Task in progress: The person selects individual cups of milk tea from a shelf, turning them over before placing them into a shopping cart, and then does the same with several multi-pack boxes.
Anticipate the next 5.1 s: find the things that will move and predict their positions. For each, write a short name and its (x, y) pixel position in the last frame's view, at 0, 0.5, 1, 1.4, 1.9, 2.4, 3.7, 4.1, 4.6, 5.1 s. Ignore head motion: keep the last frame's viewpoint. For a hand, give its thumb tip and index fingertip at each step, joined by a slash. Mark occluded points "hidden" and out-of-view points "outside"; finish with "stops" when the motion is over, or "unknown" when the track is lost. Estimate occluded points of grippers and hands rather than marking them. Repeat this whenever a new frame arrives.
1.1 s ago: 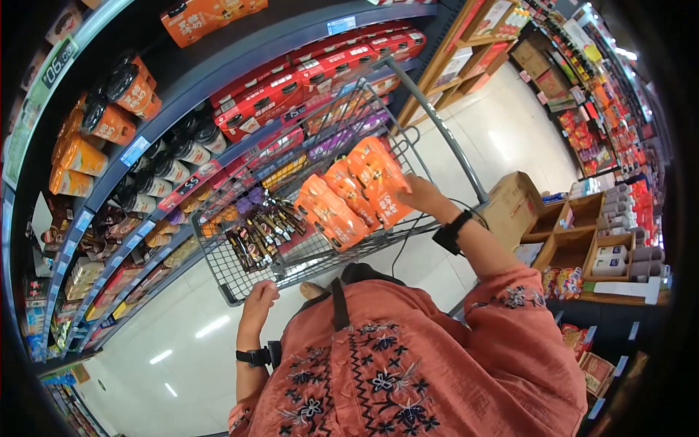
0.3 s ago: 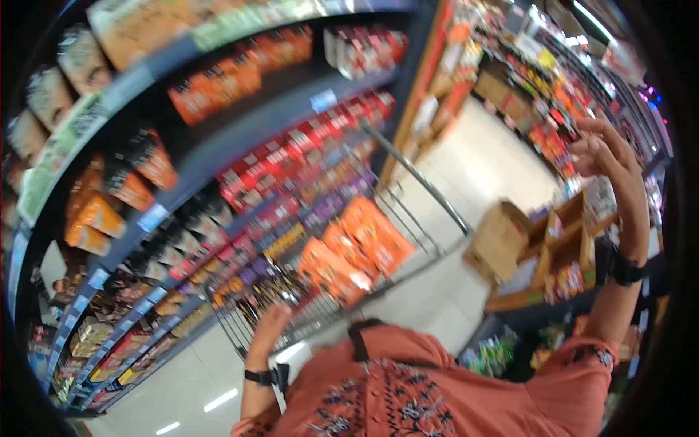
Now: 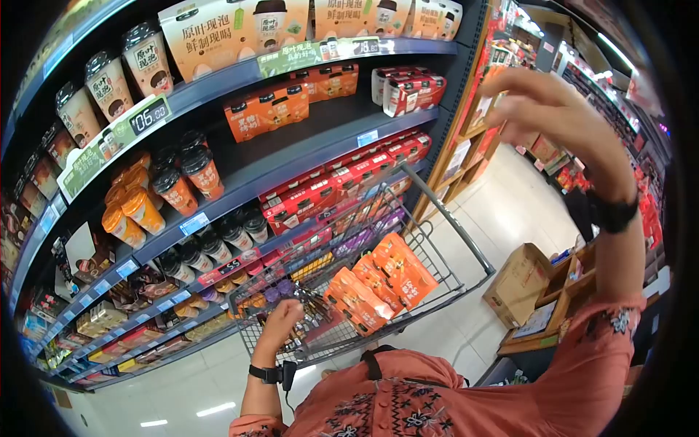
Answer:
orange milk tea three-pack: (331, 82) (331, 82) (326, 89) (325, 88) (326, 86) (349, 94) (375, 268) (378, 272) (382, 278) (382, 278)
left hand: (299, 307)/(300, 307) (274, 285)/(273, 284) (291, 332)/(292, 338) (300, 333)/(300, 339) (304, 344)/(304, 350) (308, 349)/(309, 355) (281, 374)/(283, 375) (277, 377)/(280, 376) (267, 368)/(270, 368) (271, 378)/(274, 379)
right hand: (503, 104)/(490, 102) (350, 95)/(357, 94) (338, 75)/(336, 59) (337, 84)/(338, 61) (338, 87)/(337, 63) (344, 70)/(351, 66) (382, 275)/(396, 277) (385, 283)/(404, 278) (327, 170)/(337, 160) (295, 106)/(308, 80)

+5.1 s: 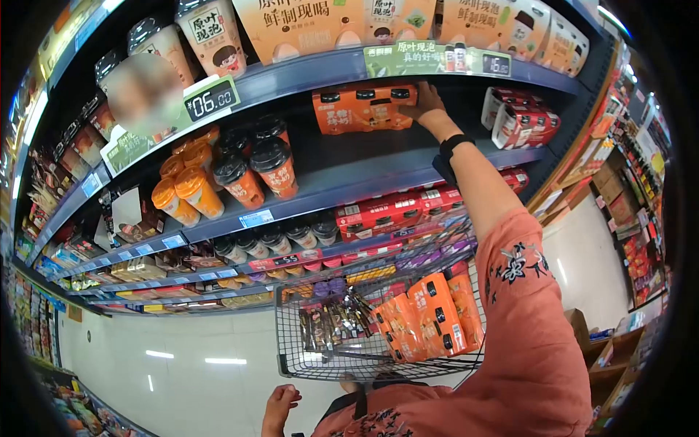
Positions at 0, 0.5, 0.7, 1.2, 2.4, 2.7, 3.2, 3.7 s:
orange milk tea three-pack: (365, 109) (361, 111) (360, 111) (368, 124) (461, 302) (443, 323) (414, 357) (435, 359)
left hand: (290, 389)/(293, 387) (299, 398)/(301, 395) (300, 398)/(301, 395) (289, 384)/(292, 384) (306, 361)/(312, 355) (286, 360)/(293, 340) (325, 398)/(331, 365) (362, 404)/(362, 368)
right hand: (398, 110)/(417, 82) (395, 111)/(403, 89) (395, 116)/(405, 86) (394, 120)/(414, 97) (526, 339)/(526, 314) (519, 351)/(517, 320) (500, 374)/(494, 342) (511, 375)/(499, 347)

